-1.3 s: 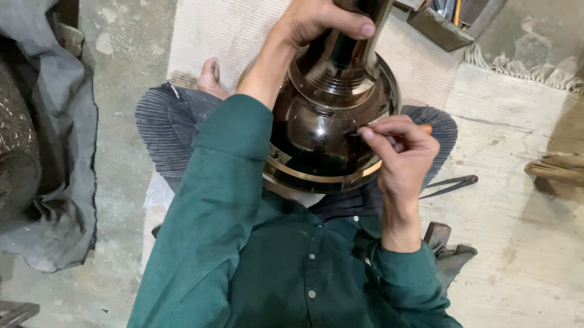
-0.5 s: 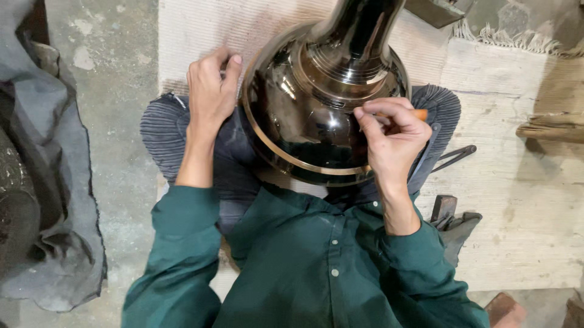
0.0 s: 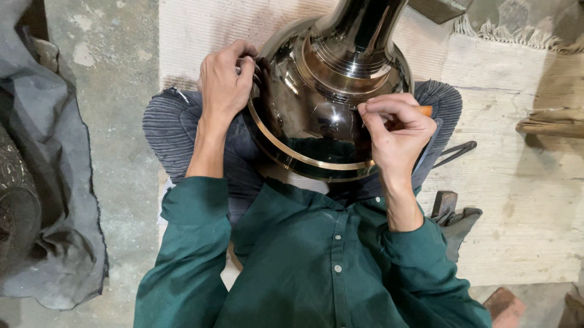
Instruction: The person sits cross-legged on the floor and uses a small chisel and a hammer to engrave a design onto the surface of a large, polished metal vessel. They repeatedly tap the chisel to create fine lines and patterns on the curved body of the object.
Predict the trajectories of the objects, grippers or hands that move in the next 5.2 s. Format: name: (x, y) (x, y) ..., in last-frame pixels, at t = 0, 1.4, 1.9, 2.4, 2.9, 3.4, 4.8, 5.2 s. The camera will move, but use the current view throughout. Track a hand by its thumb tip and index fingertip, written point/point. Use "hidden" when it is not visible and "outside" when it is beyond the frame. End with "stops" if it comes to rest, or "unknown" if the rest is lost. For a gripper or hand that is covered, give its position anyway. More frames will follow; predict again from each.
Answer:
small chisel with orange handle: (401, 110) (398, 125) (399, 128) (398, 133) (428, 142) (404, 137) (393, 138) (392, 141)
right hand: (362, 107)/(368, 107) (358, 122)/(365, 126) (358, 124)/(364, 129) (358, 127)/(364, 133) (400, 124)/(400, 135) (367, 131)/(371, 138) (355, 129)/(362, 137) (354, 132)/(361, 140)

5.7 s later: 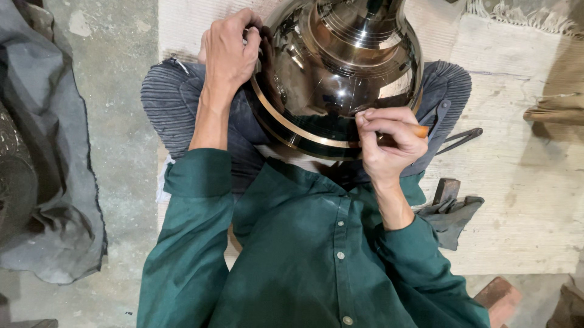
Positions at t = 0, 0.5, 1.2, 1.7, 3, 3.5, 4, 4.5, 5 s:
polished dark metal vessel with brass bands: (343, 67) (343, 67) (341, 66) (341, 65) (355, 35) (350, 35) (350, 34) (346, 31) (330, 36)
small chisel with orange handle: (398, 126) (397, 126) (392, 132) (389, 135) (384, 154) (385, 147) (403, 142) (470, 143) (469, 118)
left hand: (251, 28)/(257, 26) (253, 29)/(257, 24) (253, 29)/(255, 24) (252, 27)/(256, 23) (247, 32)/(247, 22) (244, 21)/(248, 13) (249, 21)/(251, 9) (247, 12)/outside (243, 9)/(247, 5)
right hand: (358, 116)/(365, 126) (360, 113)/(365, 123) (355, 120)/(362, 130) (353, 124)/(360, 134) (348, 134)/(352, 142) (350, 132)/(354, 141) (366, 130)/(369, 139) (452, 125)/(451, 126) (455, 91)/(451, 97)

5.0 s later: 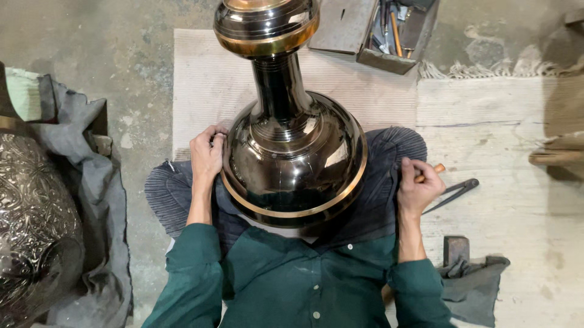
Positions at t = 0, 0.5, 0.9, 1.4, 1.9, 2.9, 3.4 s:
polished dark metal vessel with brass bands: (288, 135) (290, 134) (289, 131) (284, 148) (284, 189) (257, 289) (222, 310)
small chisel with orange handle: (426, 175) (432, 178) (421, 234) (411, 239) (409, 255) (404, 317) (404, 317)
left hand: (218, 135)/(223, 132) (218, 132)/(224, 129) (212, 134)/(217, 129) (296, 108)/(277, 64) (298, 169)/(265, 122) (65, 221)/(24, 177) (23, 189)/outside
right hand: (406, 153)/(408, 159) (420, 159)/(419, 158) (411, 236)/(416, 235) (399, 247)/(407, 245) (422, 250)/(425, 240) (383, 231)/(351, 220) (360, 265)/(335, 231)

